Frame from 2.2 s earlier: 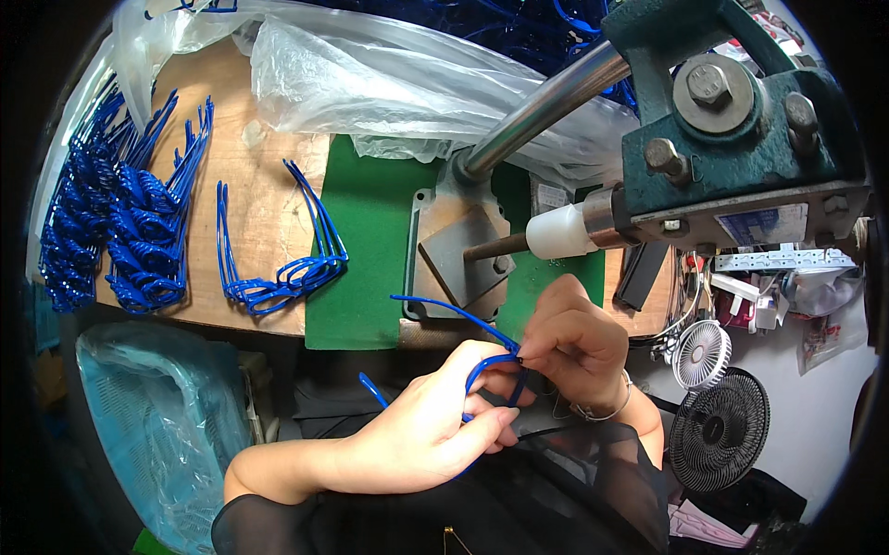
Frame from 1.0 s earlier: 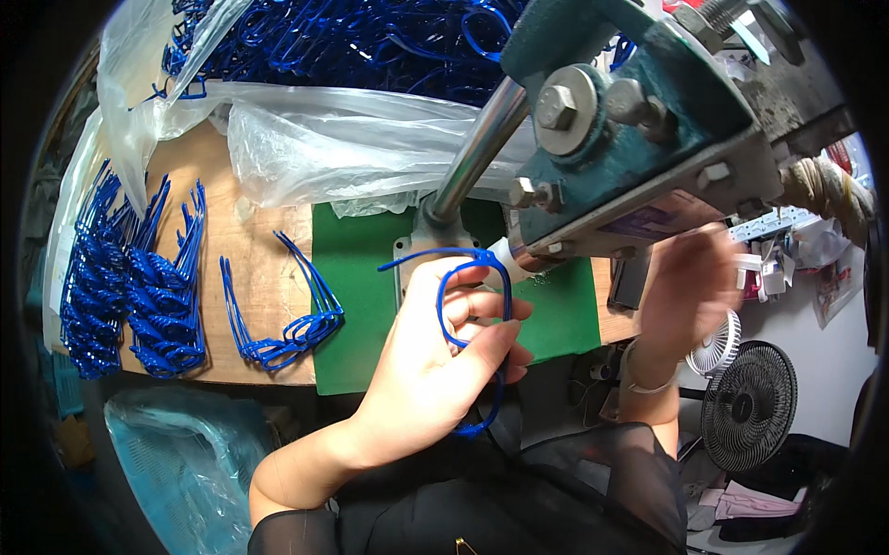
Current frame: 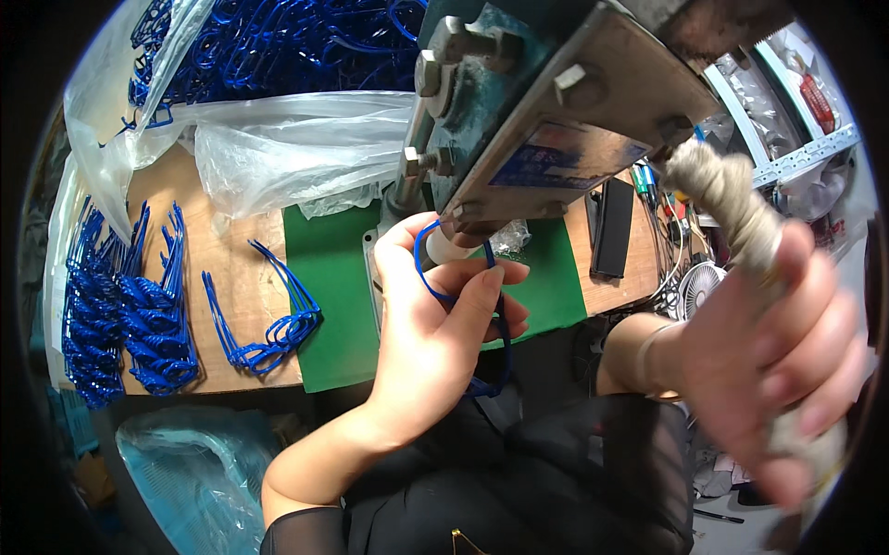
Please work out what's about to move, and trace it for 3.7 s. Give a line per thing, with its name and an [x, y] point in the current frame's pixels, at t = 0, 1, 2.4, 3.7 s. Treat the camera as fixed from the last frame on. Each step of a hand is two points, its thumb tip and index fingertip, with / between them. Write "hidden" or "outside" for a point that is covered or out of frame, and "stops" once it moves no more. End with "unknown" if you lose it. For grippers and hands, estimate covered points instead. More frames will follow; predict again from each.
blue eyeglass frame: [472, 305] [432, 363] [428, 394] [464, 306]
cloth-wrapped press lever: [753, 236] hidden hidden [785, 148]
left hand: [489, 271]/[448, 226] [448, 376]/[441, 323] [452, 388]/[440, 334] [480, 275]/[447, 223]
right hand: [764, 497]/[797, 424] [498, 277]/[502, 277] [469, 321]/[465, 307] unknown

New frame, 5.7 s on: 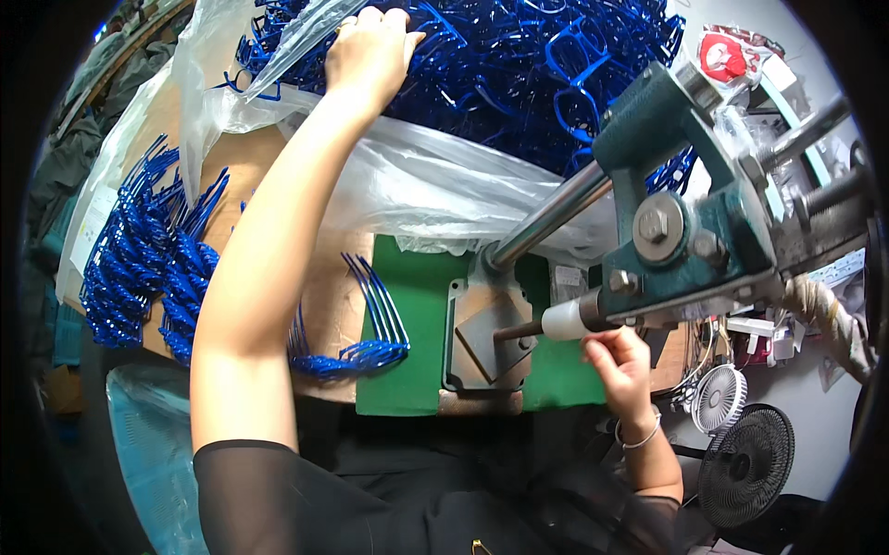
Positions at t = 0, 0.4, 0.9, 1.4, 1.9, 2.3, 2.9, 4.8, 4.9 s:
blue eyeglass frame: hidden [377, 152] [358, 256] [469, 317] [496, 339] [500, 340] [508, 341] [559, 257] [556, 259]
cloth-wrapped press lever: [833, 322] [833, 322] [833, 322] [833, 322] hidden hidden hidden hidden [846, 295]
left hand: [432, 70]/[419, 63] [376, 64]/[412, 22] [341, 301]/[348, 287] [502, 390]/[434, 297] [516, 417]/[503, 331] [511, 421]/[504, 333] [518, 425]/[508, 335] [591, 341]/[577, 275] [588, 345]/[570, 269]
right hand: [595, 345]/[595, 333] [554, 370]/[559, 355] [573, 350]/[577, 346] [561, 339]/[565, 339] [563, 361]/[568, 360] [524, 417]/[532, 409] [527, 416]/[537, 408] unknown

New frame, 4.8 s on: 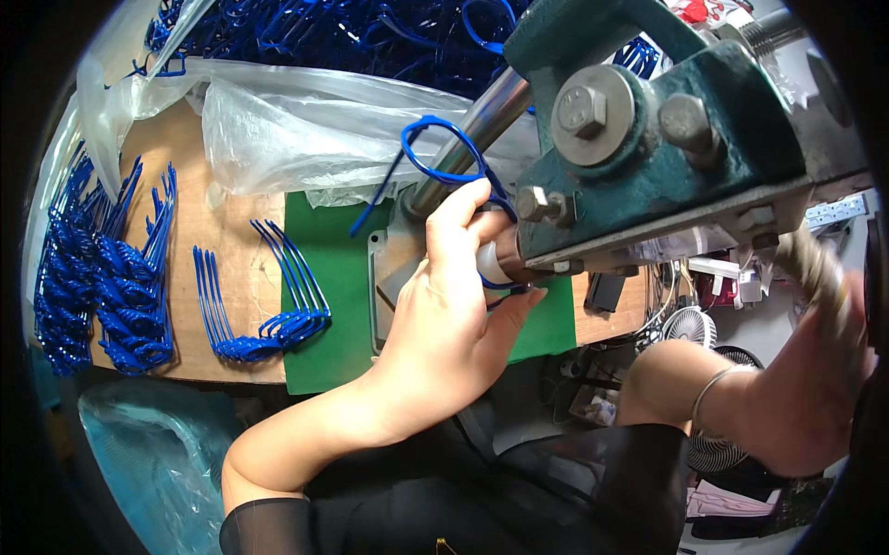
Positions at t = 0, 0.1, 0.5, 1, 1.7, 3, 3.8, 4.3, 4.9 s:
blue eyeglass frame: [469, 191] [466, 193] [376, 272] [405, 314] [410, 382] [441, 406] [447, 415] [458, 352] [488, 337]
cloth-wrapped press lever: hidden [841, 242] hidden hidden hidden hidden hidden [832, 215] [834, 224]
left hand: [526, 292]/[495, 210] [522, 297]/[484, 204] [446, 368]/[379, 254] [448, 391]/[381, 272] [432, 373]/[424, 318] [459, 435]/[458, 384] [463, 449]/[467, 397] [487, 340]/[465, 273] [517, 301]/[489, 249]

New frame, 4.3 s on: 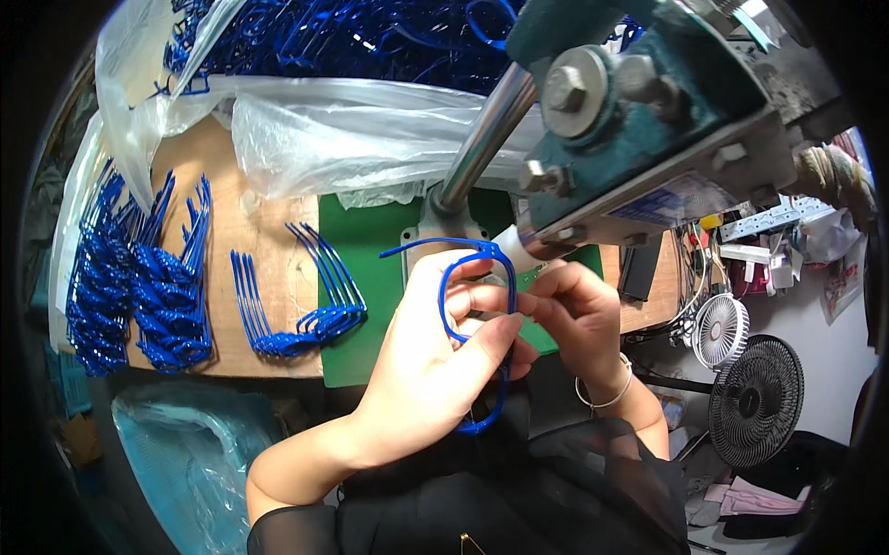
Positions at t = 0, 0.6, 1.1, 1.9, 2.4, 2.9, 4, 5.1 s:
blue eyeglass frame: [482, 336] [511, 321] [520, 314] [404, 326] hidden hidden hidden hidden
blue eyeglass frame: hidden hidden hidden hidden hidden hidden [265, 290] [416, 275]
small stack of blue eyeglass frames: [306, 330] [306, 330] [306, 330] [306, 330] [307, 343] [174, 247] hidden hidden
cloth-wrapped press lever: [840, 178] [840, 184] [806, 308] hidden hidden [824, 176] stops
left hand: [509, 323]/[487, 260] [536, 284]/[509, 236] [547, 281]/[505, 229] [433, 344]/[426, 309] [340, 361]/[333, 346] [175, 247]/[175, 231] [238, 228]/[260, 185] [466, 362]/[411, 265]

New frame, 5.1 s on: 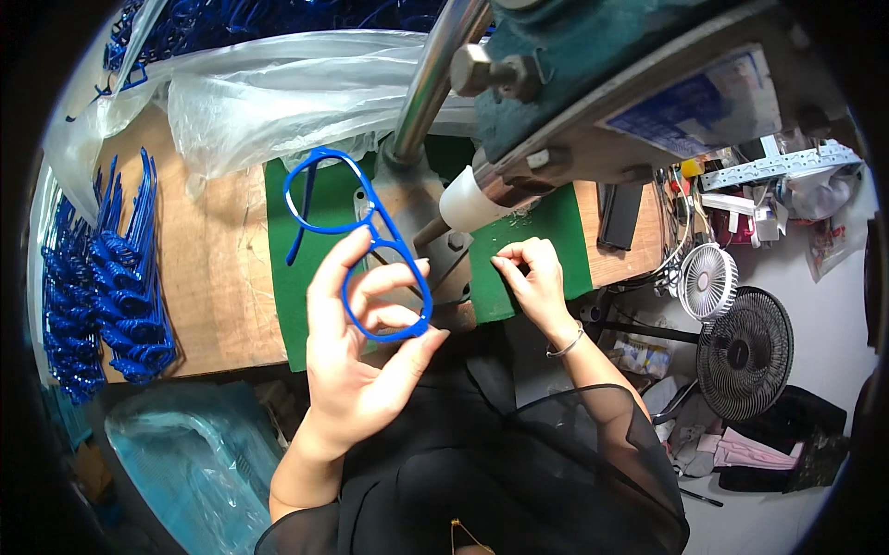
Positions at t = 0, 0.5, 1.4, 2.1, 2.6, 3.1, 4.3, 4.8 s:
blue eyeglass frame: [364, 239] [392, 257] [411, 258] [390, 160] [433, 122] [425, 123] [438, 374] [443, 373]
left hand: [433, 335]/[356, 228] [446, 351]/[389, 248] [454, 361]/[408, 252] [487, 281]/[400, 140] [530, 216]/[465, 122] [504, 241]/[431, 124] [460, 368]/[459, 331] [466, 404]/[464, 338]
right hand: [501, 261]/[506, 257] [451, 350]/[461, 334] [460, 362]/[459, 338] [810, 257]/[791, 191] unknown

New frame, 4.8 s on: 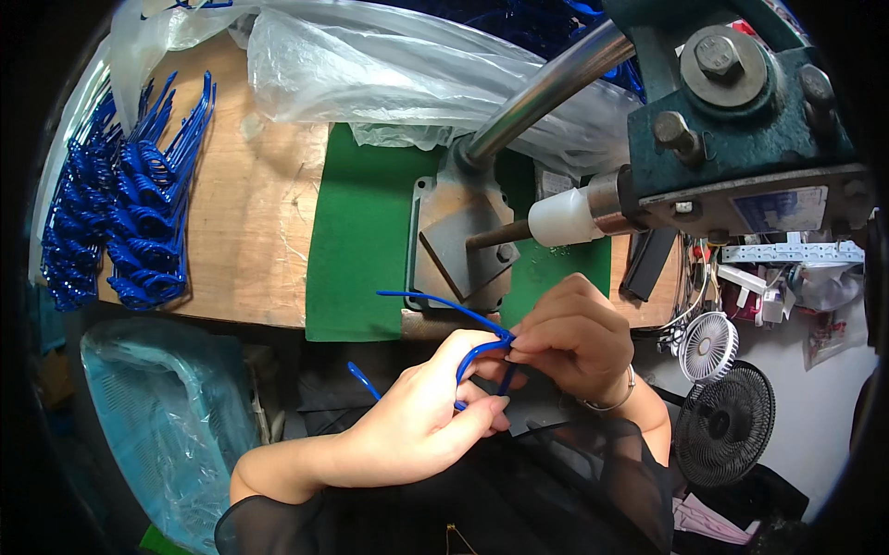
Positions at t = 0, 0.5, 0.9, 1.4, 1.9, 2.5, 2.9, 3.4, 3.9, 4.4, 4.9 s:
blue eyeglass frame: [483, 372] [488, 372] [496, 374] [594, 274] [612, 308] [583, 300] [367, 211] [296, 262] stops
blue eyeglass frame: hidden hidden hidden hidden hidden hidden hidden hidden [289, 30] [314, 152] [406, 207]
left hand: [496, 406]/[507, 343] [499, 411]/[509, 351] [505, 399]/[516, 335] [592, 265]/[570, 200] [601, 268]/[554, 206] [565, 272]/[534, 205] [395, 251]/[392, 199] outside outside [244, 165]/[276, 170] [462, 316]/[374, 175]
right hand: [513, 347]/[522, 341] [515, 357]/[524, 345] [548, 339]/[561, 325] [803, 300]/[814, 293] unknown

